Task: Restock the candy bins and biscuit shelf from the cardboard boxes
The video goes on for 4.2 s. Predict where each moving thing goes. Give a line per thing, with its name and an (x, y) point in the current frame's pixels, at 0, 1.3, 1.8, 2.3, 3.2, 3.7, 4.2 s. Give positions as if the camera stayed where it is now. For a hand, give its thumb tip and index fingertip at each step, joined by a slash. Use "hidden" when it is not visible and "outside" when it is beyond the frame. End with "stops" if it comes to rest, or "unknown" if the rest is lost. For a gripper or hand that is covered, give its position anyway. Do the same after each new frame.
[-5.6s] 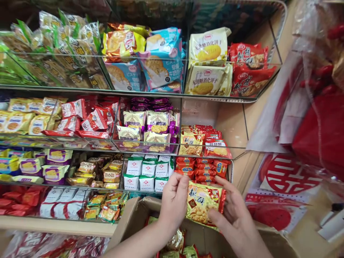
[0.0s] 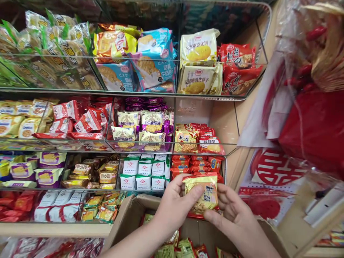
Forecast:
yellow walnut biscuit packet: (201, 196) (183, 120) stops
yellow walnut biscuit packet: hidden hidden hidden hidden (204, 213) (203, 215) (229, 143)
right hand: (209, 207)/(210, 187) (185, 118)/(187, 114) (184, 114)/(188, 110) (201, 224)/(196, 227) (230, 227)/(223, 212) (212, 210)/(212, 196) (226, 154)/(231, 145)

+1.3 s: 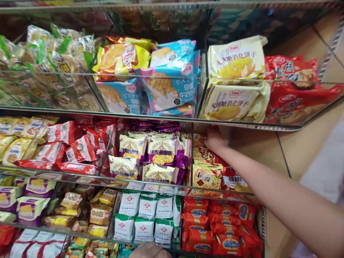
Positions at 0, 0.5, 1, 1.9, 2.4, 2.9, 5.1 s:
yellow walnut biscuit packet: hidden hidden hidden outside outside (313, 221) (200, 141)
right hand: (202, 139)/(204, 134) (201, 134)/(206, 130) outside outside outside (312, 248)/(307, 215) (202, 129)/(208, 130)

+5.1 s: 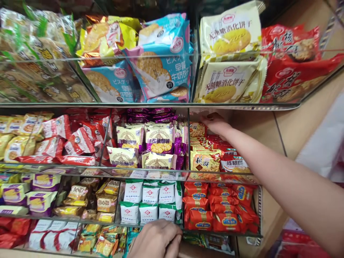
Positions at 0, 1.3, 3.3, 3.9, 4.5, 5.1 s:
yellow walnut biscuit packet: hidden outside outside outside (246, 142) (198, 131)
right hand: (199, 117)/(205, 119) outside outside outside (260, 138)/(272, 144) (205, 123)/(206, 119)

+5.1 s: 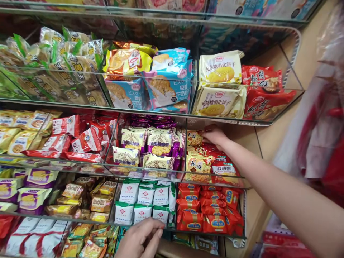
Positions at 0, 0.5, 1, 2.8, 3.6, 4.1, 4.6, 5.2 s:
yellow walnut biscuit packet: hidden hidden hidden outside (222, 248) (220, 256) (205, 183) (196, 138)
left hand: (160, 233)/(164, 233) (162, 233)/(166, 231) (161, 233)/(166, 233) outside (207, 216)/(205, 227) (201, 216)/(202, 229) (188, 206)/(189, 221) (198, 219)/(195, 226)
right hand: (201, 131)/(202, 128) (199, 135)/(200, 134) (190, 134)/(199, 131) outside (245, 235)/(230, 228) (251, 248)/(235, 239) unknown

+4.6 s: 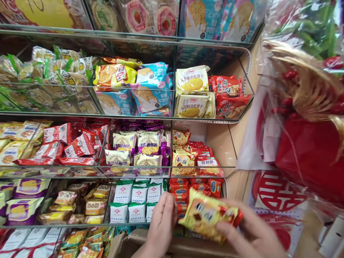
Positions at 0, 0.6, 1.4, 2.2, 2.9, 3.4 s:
yellow walnut biscuit packet: (191, 177) (184, 139) stops
red biscuit packet with white label: hidden hidden hidden outside (203, 246) (200, 226)
left hand: (174, 197)/(175, 210) (185, 209)/(182, 215) (187, 215)/(186, 221) (197, 221)/(195, 224) (190, 213)/(201, 224) (188, 217)/(195, 204)

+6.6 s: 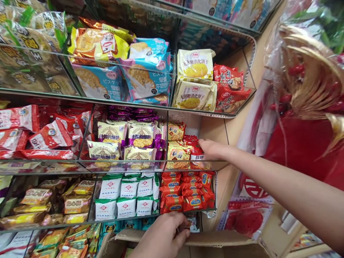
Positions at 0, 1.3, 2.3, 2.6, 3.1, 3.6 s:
red biscuit packet with white label: (198, 152) (200, 151) (204, 159) stops
red biscuit packet with white label: hidden hidden outside (199, 246) (196, 227) (200, 219)
left hand: (188, 232)/(190, 230) (188, 228)/(190, 225) (194, 232)/(193, 230) (186, 216)/(196, 217) (183, 207)/(188, 202) (182, 207)/(183, 199)
right hand: (202, 164)/(199, 146) (200, 155)/(201, 143) outside (213, 242)/(211, 249) (215, 246)/(204, 238) (208, 229)/(208, 209)

